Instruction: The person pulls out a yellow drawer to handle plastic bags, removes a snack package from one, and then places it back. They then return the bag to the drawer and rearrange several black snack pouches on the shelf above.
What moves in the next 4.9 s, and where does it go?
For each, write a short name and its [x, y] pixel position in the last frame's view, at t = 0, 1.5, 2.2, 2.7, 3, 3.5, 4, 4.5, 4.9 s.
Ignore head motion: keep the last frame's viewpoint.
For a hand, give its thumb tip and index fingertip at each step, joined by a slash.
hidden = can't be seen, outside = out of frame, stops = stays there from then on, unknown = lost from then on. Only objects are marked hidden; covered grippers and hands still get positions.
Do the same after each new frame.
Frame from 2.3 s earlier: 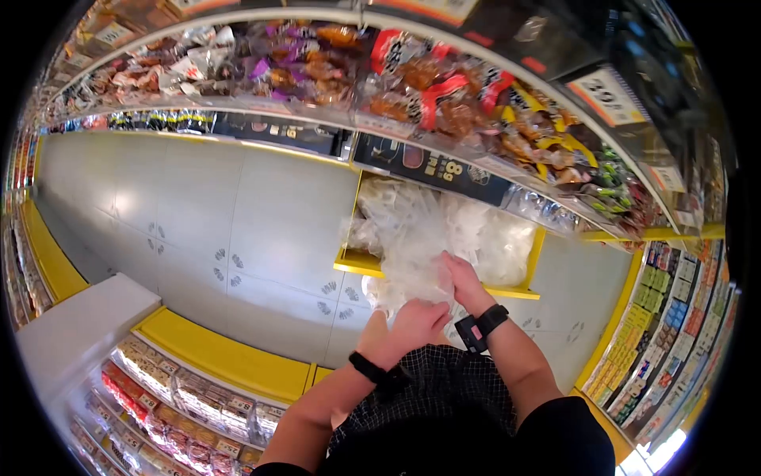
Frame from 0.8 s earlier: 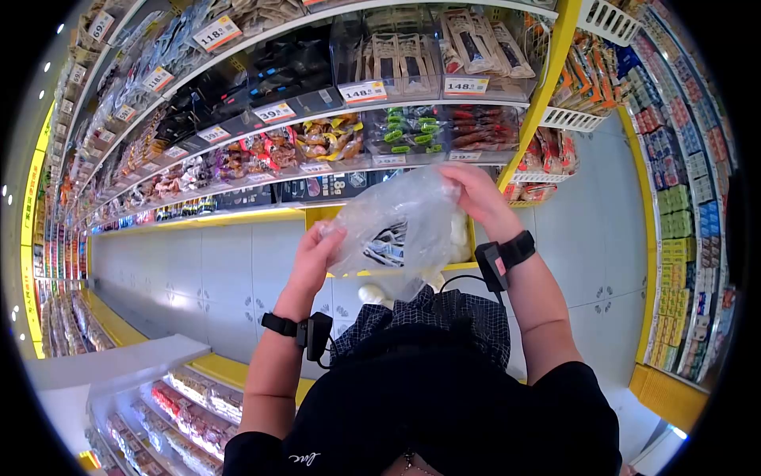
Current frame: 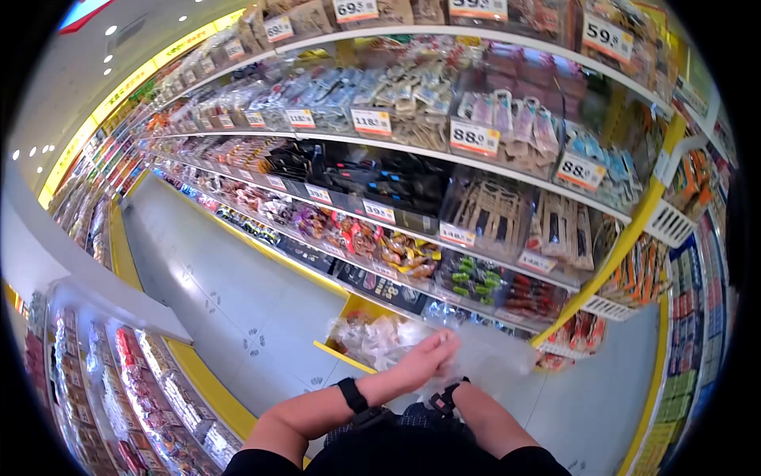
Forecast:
clear plastic bag of snacks: [482, 363] [378, 338] [381, 352] [377, 341] [344, 323] [360, 315] [369, 343] [350, 347] [344, 338]
blue and white snack package: hidden [530, 289] [327, 112] [327, 111] [302, 291] hidden hidden hidden hidden
left hand: [457, 341]/[451, 352] [345, 322]/[344, 331] [297, 332]/[296, 340] [278, 301]/[277, 308] [259, 281]/[258, 287] [257, 276]/[258, 282] [259, 292]/[259, 301] [288, 341]/[292, 333] [269, 336]/[273, 331]
right hand: [426, 377]/[426, 371] [546, 309]/[538, 300] [330, 124]/[323, 120] [330, 127]/[327, 122] [319, 284]/[315, 283] [303, 292]/[306, 280] [344, 327]/[348, 318] [302, 327]/[298, 327] [307, 315]/[306, 314]

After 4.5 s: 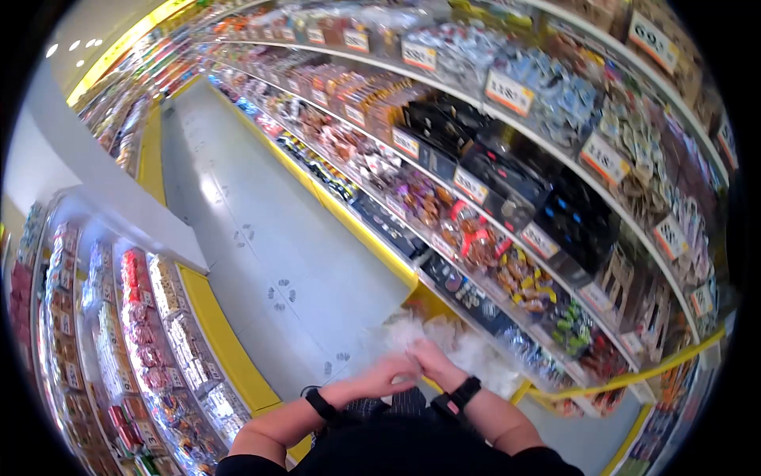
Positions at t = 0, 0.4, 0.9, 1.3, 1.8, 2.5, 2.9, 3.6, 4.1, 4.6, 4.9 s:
clear plastic bag of snacks: [416, 347] [407, 333] [431, 330] [431, 330] [431, 330] [431, 330] [421, 321] [448, 323] [470, 315] stops
left hand: [412, 380]/[420, 370] [373, 358]/[377, 350] [363, 365]/[367, 360] [356, 368]/[360, 364] [354, 356]/[358, 353] [383, 318]/[380, 308] [393, 314]/[391, 299] [424, 326]/[421, 315] [398, 350]/[394, 359] [409, 330]/[412, 334] [420, 321]/[422, 325]
right hand: [406, 345]/[401, 343] [419, 332]/[416, 329] [466, 348]/[466, 343] [456, 357]/[455, 356] [487, 390]/[484, 393] [426, 351]/[438, 341] [414, 326]/[428, 322] [456, 390]/[466, 399] [465, 363]/[462, 364] [459, 387]/[458, 391] [466, 380]/[467, 382]

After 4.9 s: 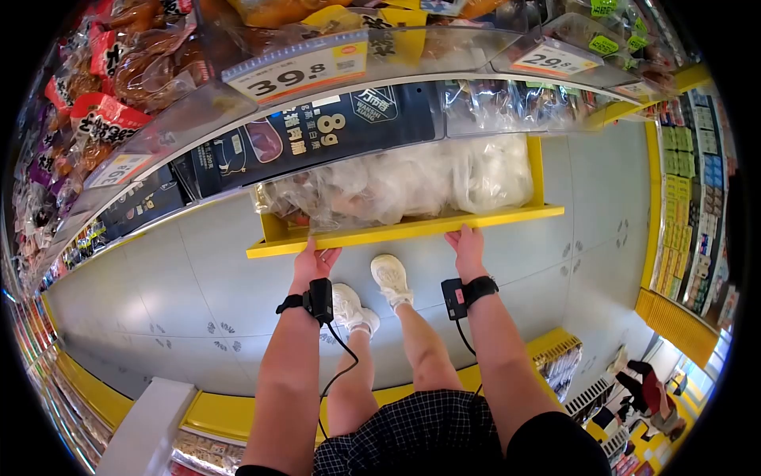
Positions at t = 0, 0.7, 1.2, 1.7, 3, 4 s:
yellow drawer: [402, 202] [410, 165] hidden hidden [498, 235] [498, 235]
left hand: [310, 233]/[321, 229] [311, 185]/[318, 175] [311, 183]/[311, 167] [305, 289]/[316, 271] unknown
right hand: [462, 222]/[465, 218] [466, 155]/[468, 146] [464, 147]/[468, 133] [576, 141]/[590, 133] [707, 166]/[690, 157] unknown

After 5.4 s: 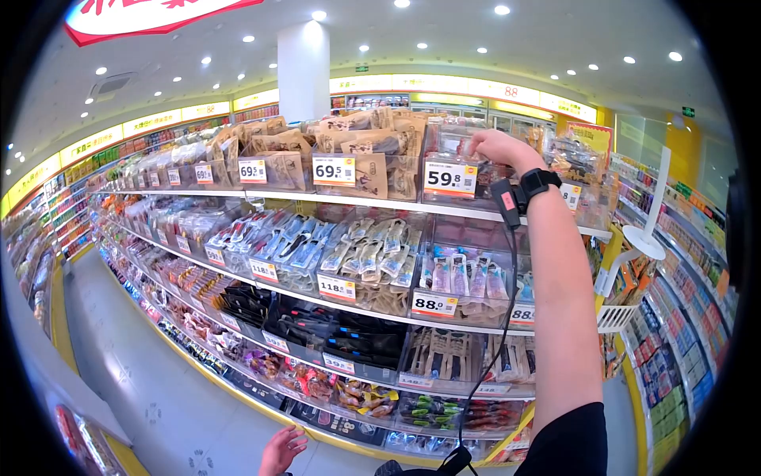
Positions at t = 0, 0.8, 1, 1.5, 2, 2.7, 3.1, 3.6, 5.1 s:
left hand: [285, 433]/[293, 427] [275, 438]/[281, 432] [267, 445]/[274, 439] [257, 442]/[266, 437] [259, 444]/[268, 438] [252, 448]/[264, 442] [266, 438]/[277, 432] [286, 427]/[296, 420] [194, 419]/[205, 411]
right hand: [482, 147]/[474, 150] [406, 135]/[404, 124] [402, 137]/[403, 129] [399, 129]/[403, 128] [356, 124]/[366, 100] [362, 141]/[365, 121] [349, 300]/[340, 276] [430, 396]/[428, 385] [329, 431]/[331, 423]

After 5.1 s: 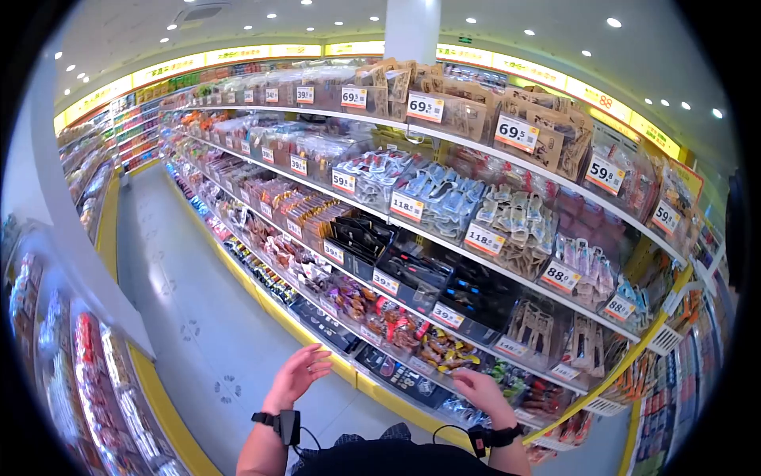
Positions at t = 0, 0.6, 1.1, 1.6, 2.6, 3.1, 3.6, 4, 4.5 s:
left hand: [304, 357]/[317, 348] [250, 319]/[263, 313] [255, 288]/[266, 283] [267, 246]/[279, 246] [259, 228]/[270, 228] [278, 229]/[290, 230] [288, 237]/[300, 238] [287, 237]/[296, 238] [343, 226]/[345, 221]
right hand: [455, 379]/[454, 371] [434, 142]/[431, 129] [460, 86]/[464, 83] [444, 83]/[455, 82] [387, 74]/[397, 74] [390, 78]/[393, 64] [370, 92]/[377, 71] [348, 254]/[350, 251] [368, 316]/[372, 314]

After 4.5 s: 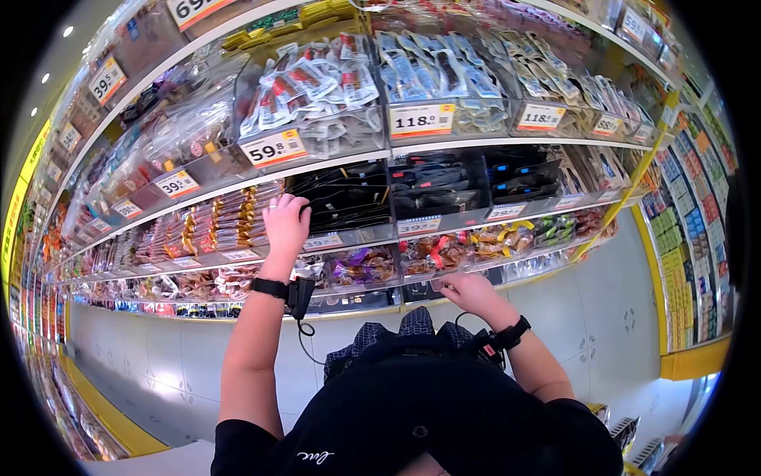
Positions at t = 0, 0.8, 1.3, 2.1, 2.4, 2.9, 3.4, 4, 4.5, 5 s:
left hand: [309, 207]/[306, 199] [317, 189]/[317, 186] [305, 195]/[305, 194] [323, 184]/[318, 168] [328, 181]/[326, 162] [330, 182]/[324, 162] [347, 190]/[342, 162] [321, 201]/[319, 197] [322, 204]/[318, 201] [318, 199]/[316, 196]
right hand: [445, 289]/[443, 281] [417, 296]/[416, 287] [361, 197]/[348, 173] [360, 186]/[342, 161] [367, 188]/[347, 156] [383, 185]/[374, 154] [405, 231]/[397, 204] [413, 242]/[406, 220] [387, 221]/[379, 209] [355, 208]/[353, 205]

